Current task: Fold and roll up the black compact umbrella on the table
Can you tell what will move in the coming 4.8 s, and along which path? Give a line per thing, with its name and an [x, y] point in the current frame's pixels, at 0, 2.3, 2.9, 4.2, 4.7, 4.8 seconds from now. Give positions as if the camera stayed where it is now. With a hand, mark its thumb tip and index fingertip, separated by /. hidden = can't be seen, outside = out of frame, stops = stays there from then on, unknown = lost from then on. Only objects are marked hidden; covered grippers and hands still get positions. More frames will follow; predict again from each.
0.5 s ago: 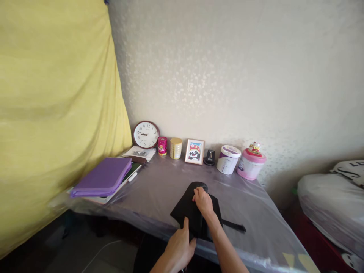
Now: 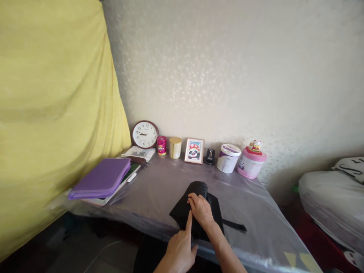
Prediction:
left hand: [194, 245]/[189, 213] [192, 234]/[188, 223] [193, 237]/[189, 221] unknown
right hand: [192, 198]/[189, 197] [211, 221]/[205, 218] [218, 200]/[217, 204] [189, 197]/[187, 198] [189, 201]/[185, 205] [190, 193]/[187, 198]

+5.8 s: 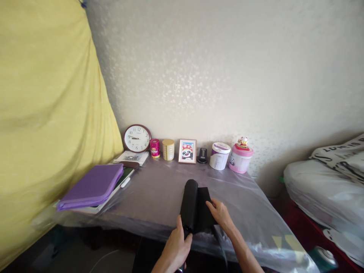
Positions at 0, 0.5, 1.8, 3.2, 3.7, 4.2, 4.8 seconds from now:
right hand: [208, 200]/[208, 207] [198, 193]/[197, 196] [178, 195]/[180, 199] [212, 187]/[208, 191] [203, 200]/[203, 200] [186, 193]/[186, 192] [180, 198]/[177, 204]

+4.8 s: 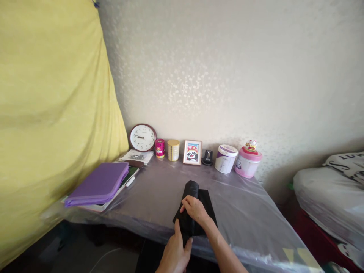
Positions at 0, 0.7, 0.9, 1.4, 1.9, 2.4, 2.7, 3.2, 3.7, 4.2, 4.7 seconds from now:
right hand: [185, 201]/[182, 207] [183, 208]/[179, 210] [184, 202]/[180, 206] [195, 182]/[193, 181] [208, 194]/[206, 198] [199, 195]/[198, 192] [191, 194]/[191, 189] [187, 195]/[187, 191] [183, 204]/[179, 202] [185, 205]/[180, 204] [185, 184]/[182, 185]

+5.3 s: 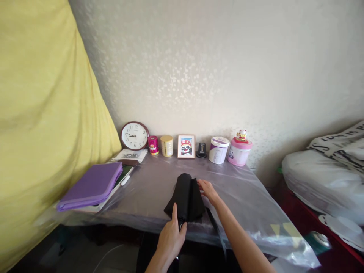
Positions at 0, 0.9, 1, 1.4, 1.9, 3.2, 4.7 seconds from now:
black compact umbrella: [184, 199] [183, 199] [183, 198] [182, 199] [183, 198] [187, 195] [201, 200]
left hand: [183, 222]/[173, 204] [183, 221]/[173, 205] [183, 221]/[172, 205] [184, 224]/[175, 205] [184, 226]/[180, 206] [195, 233]/[188, 216] [209, 244]/[202, 227]
right hand: [198, 181]/[194, 184] [193, 193]/[188, 188] [193, 191]/[189, 187] [191, 184]/[191, 182] [180, 187]/[191, 180] [185, 181]/[193, 177] [198, 187]/[199, 186]

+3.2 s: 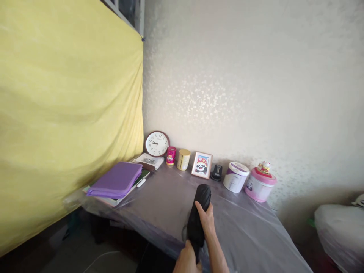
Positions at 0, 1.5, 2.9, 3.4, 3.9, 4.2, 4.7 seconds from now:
black compact umbrella: [198, 218] [213, 228] [213, 233] [211, 233] [212, 235] [211, 234] [209, 231]
left hand: [201, 266]/[195, 243] outside/[211, 262] outside/[203, 254] outside/[206, 246] [211, 256]/[215, 253] [215, 264]/[212, 253] [210, 265]/[196, 226]
right hand: [199, 201]/[206, 200] [213, 211]/[213, 211] [213, 216]/[212, 216] [211, 219]/[209, 217] [216, 221]/[207, 230] [214, 218]/[208, 223] [207, 221]/[207, 219]

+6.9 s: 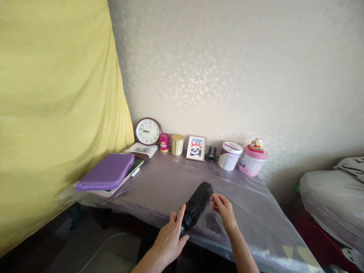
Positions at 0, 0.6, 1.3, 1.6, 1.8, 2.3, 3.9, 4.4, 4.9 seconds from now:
black compact umbrella: [195, 206] [194, 206] [196, 206] [195, 205] [190, 204] [191, 202] [212, 196] [213, 203] [215, 208]
left hand: [184, 235]/[184, 205] [185, 233]/[188, 205] [177, 234]/[185, 207] [180, 229]/[183, 205] [179, 220]/[176, 204] [173, 220]/[174, 199] [194, 218]/[191, 229] [199, 221]/[199, 217] [200, 224]/[194, 203]
right hand: [214, 195]/[212, 198] [196, 199]/[189, 192] [226, 208]/[222, 205] [230, 211]/[227, 209] stops

